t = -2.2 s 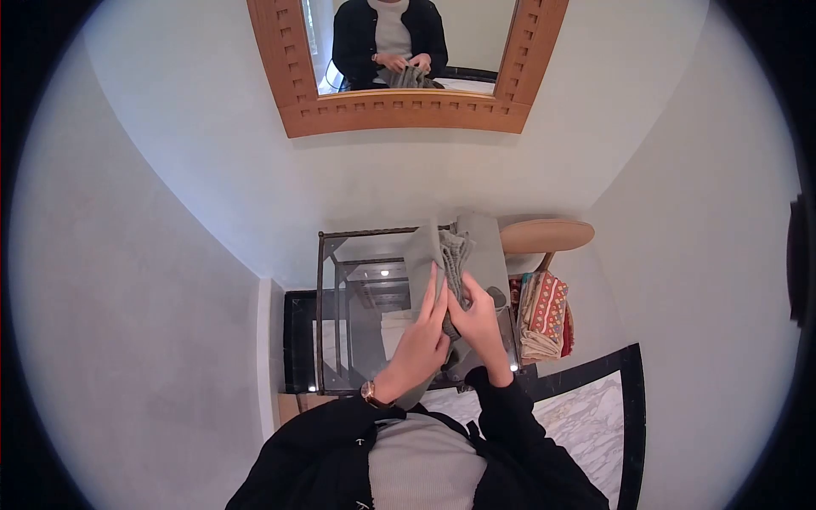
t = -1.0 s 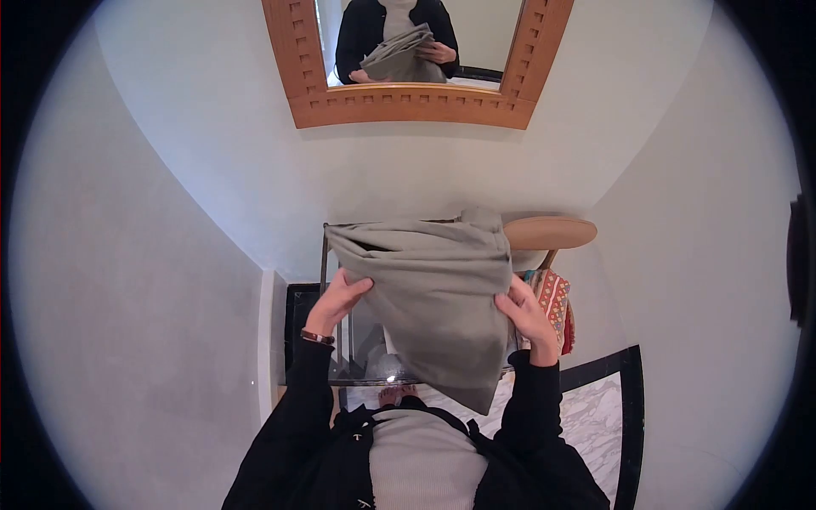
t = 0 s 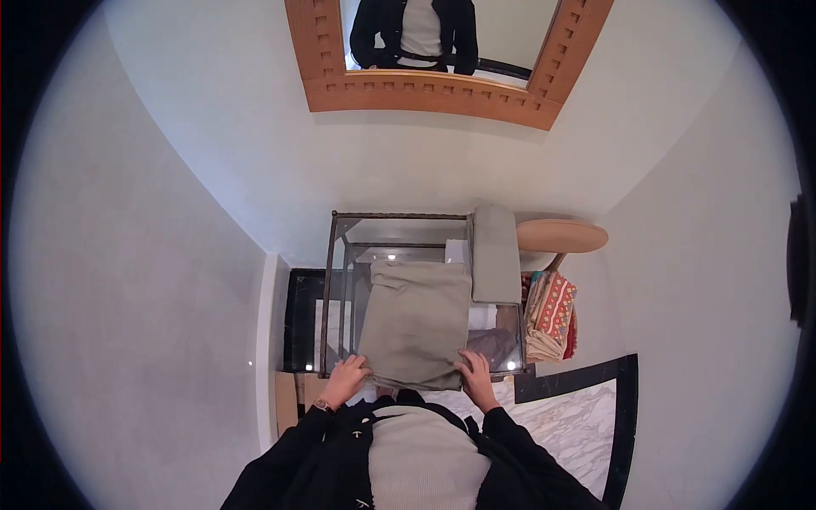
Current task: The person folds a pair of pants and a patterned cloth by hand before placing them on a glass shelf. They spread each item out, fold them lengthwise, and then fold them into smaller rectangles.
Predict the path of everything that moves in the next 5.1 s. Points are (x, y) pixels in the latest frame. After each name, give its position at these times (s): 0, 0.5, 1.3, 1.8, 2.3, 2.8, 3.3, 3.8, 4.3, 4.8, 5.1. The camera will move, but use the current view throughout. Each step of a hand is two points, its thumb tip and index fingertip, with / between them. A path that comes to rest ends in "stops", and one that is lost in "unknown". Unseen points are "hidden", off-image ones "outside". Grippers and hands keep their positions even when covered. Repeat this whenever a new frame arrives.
left hand: (363, 382)/(369, 374) (373, 276)/(371, 263) (377, 273)/(372, 256) (395, 339)/(402, 315) (367, 384)/(381, 345) (358, 384)/(371, 360) (377, 375)/(376, 353) (370, 325)/(365, 318) (372, 317)/(363, 320) (394, 340)/(403, 349) (404, 343)/(405, 337)
right hand: (466, 374)/(458, 363) (442, 351)/(439, 331) (432, 355)/(431, 334) (432, 385)/(433, 351) (458, 379)/(433, 361) (459, 393)/(445, 371) (459, 357)/(460, 342) (463, 318)/(462, 311) (456, 318)/(468, 324) (449, 355)/(441, 360) (464, 354)/(461, 361)

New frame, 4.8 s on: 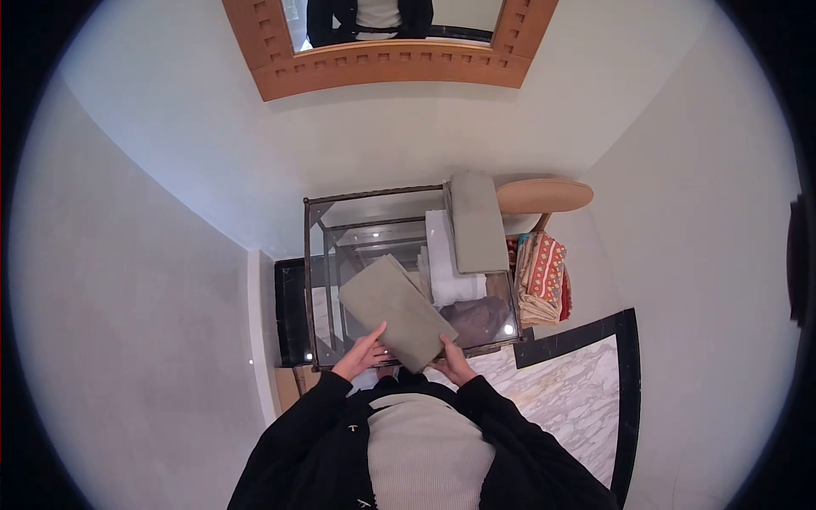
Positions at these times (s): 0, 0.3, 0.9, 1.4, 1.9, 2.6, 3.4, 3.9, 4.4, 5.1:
grey-green pants: (396, 312) (396, 314) (440, 321) (481, 211) stops
beige polka-dot cloth with red patterned border: (542, 272) (542, 272) (542, 272) (542, 272) (542, 272) (546, 267) (548, 261) (609, 253) (444, 280) (404, 267)
left hand: (381, 326)/(393, 333) (393, 327)/(393, 320) (421, 333)/(408, 318) (373, 336)/(377, 326) (355, 337)/(360, 330) (309, 347)/(313, 342) (310, 365)/(315, 362) (361, 329)/(373, 326) (388, 315)/(414, 312) (350, 289)/(350, 277)
right hand: (442, 333)/(434, 338) (456, 330)/(455, 337) (455, 315)/(447, 312) (495, 206)/(493, 206) (455, 200)/(472, 174) (528, 291)/(549, 281) (574, 269)/(577, 272) (643, 237)/(638, 231) (542, 249)/(523, 236) (480, 268)/(473, 257)

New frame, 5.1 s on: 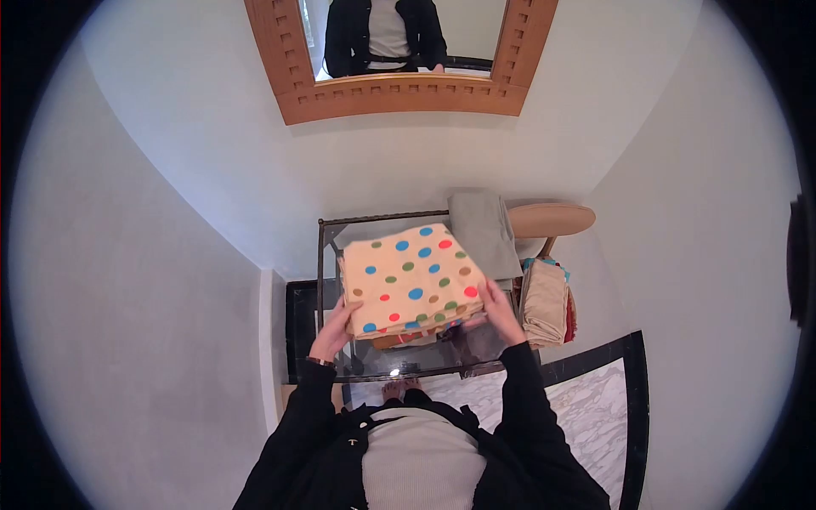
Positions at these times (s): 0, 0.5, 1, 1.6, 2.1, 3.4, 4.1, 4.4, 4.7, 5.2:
beige polka-dot cloth with red patterned border: (411, 282) (409, 304) (405, 308) (411, 306) (408, 307) (430, 318) (433, 319) (433, 323) (439, 314) (352, 370)
left hand: (360, 302)/(360, 292) (372, 329)/(372, 330) (372, 333)/(374, 335) (380, 338)/(384, 337) (383, 343)/(384, 341) (389, 290)/(391, 282) (384, 280)/(380, 271) (399, 336)/(395, 328) (332, 292)/(332, 289) (221, 264)/(227, 243)
right hand: (482, 284)/(475, 275) (415, 348)/(417, 325) (449, 307)/(448, 305) (416, 325)/(414, 315) (451, 314)/(453, 303) (489, 330)/(484, 313) (558, 290)/(558, 270) (572, 290)/(570, 272) (615, 279)/(615, 261) (680, 254)/(672, 244)

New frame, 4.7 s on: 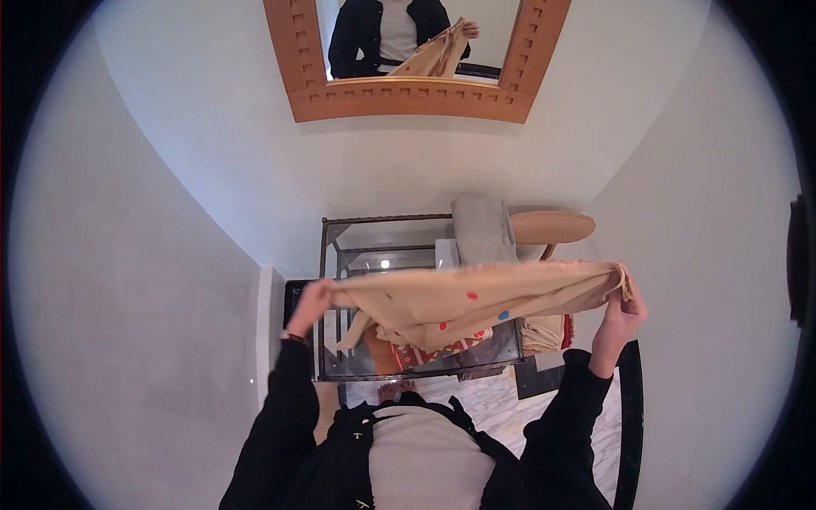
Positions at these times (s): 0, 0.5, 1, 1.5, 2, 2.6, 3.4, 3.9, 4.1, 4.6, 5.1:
beige polka-dot cloth with red patterned border: (449, 305) (430, 293) (419, 304) (390, 270) (306, 147) (270, 153) (118, 263) (121, 310) (120, 331) (132, 349) (122, 438)
left hand: (334, 290)/(334, 286) (229, 253)/(237, 233) (212, 269)/(215, 262) (124, 246)/(124, 238) unknown
right hand: (614, 280)/(615, 263) (677, 258)/(669, 249) (682, 253)/(674, 248) (675, 203)/(668, 200) (701, 57)/(684, 45) outside outside outside outside outside (473, 28)/(462, 25)

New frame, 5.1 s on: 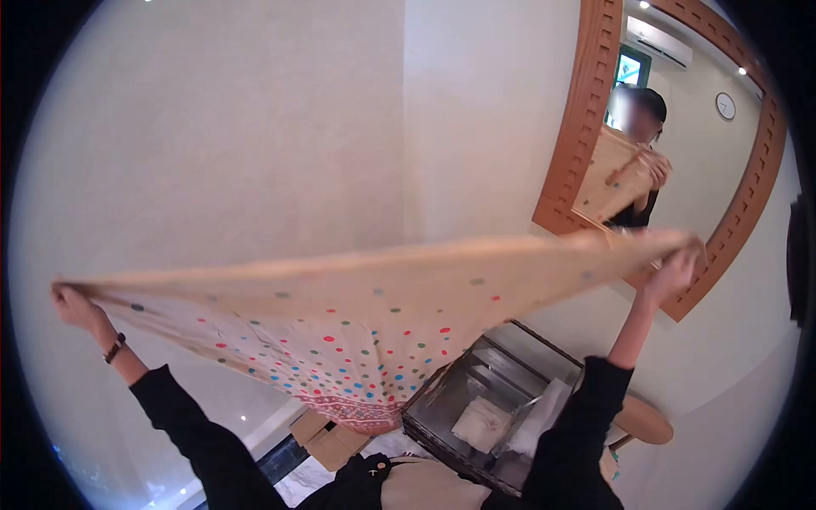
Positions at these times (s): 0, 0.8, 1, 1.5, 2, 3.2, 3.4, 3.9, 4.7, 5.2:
beige polka-dot cloth with red patterned border: (370, 321) (410, 429) (413, 433) (413, 420) (412, 420) (407, 311) (411, 310) (410, 285) (379, 236) (376, 238)
left hand: (59, 280)/(60, 277) (352, 251)/(374, 253) (381, 261)/(388, 251) (418, 263)/(423, 251) (416, 272)/(423, 259) (277, 451)/(280, 413) (315, 451)/(315, 430) (266, 339)/(247, 320) (170, 128)/(164, 132) (163, 117)/(160, 106)
right hand: (686, 241)/(681, 234) (428, 239)/(423, 234) (423, 251)/(417, 248) (424, 268)/(424, 254) (414, 287)/(407, 278) (476, 122)/(470, 131) (470, 120)/(463, 129) (494, 114)/(489, 123) (525, 54)/(520, 60) (511, 61)/(501, 67)

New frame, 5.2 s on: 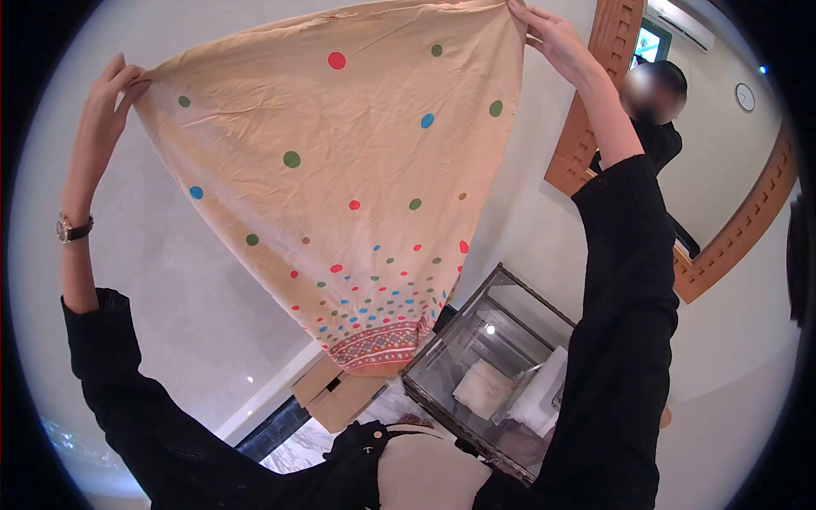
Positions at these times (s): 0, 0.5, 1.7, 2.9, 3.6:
beige polka-dot cloth with red patterned border: (357, 185) (346, 179) (330, 262) (380, 337) (342, 260)
left hand: (138, 82)/(135, 72) (163, 90)/(157, 105) (96, 278)/(98, 262) (297, 160)/(301, 146) (282, 325)/(249, 293)
right hand: outside/(504, 9) (496, 21)/(497, 34) (631, 208)/(631, 195) (360, 166)/(355, 170) (421, 70)/(403, 74)

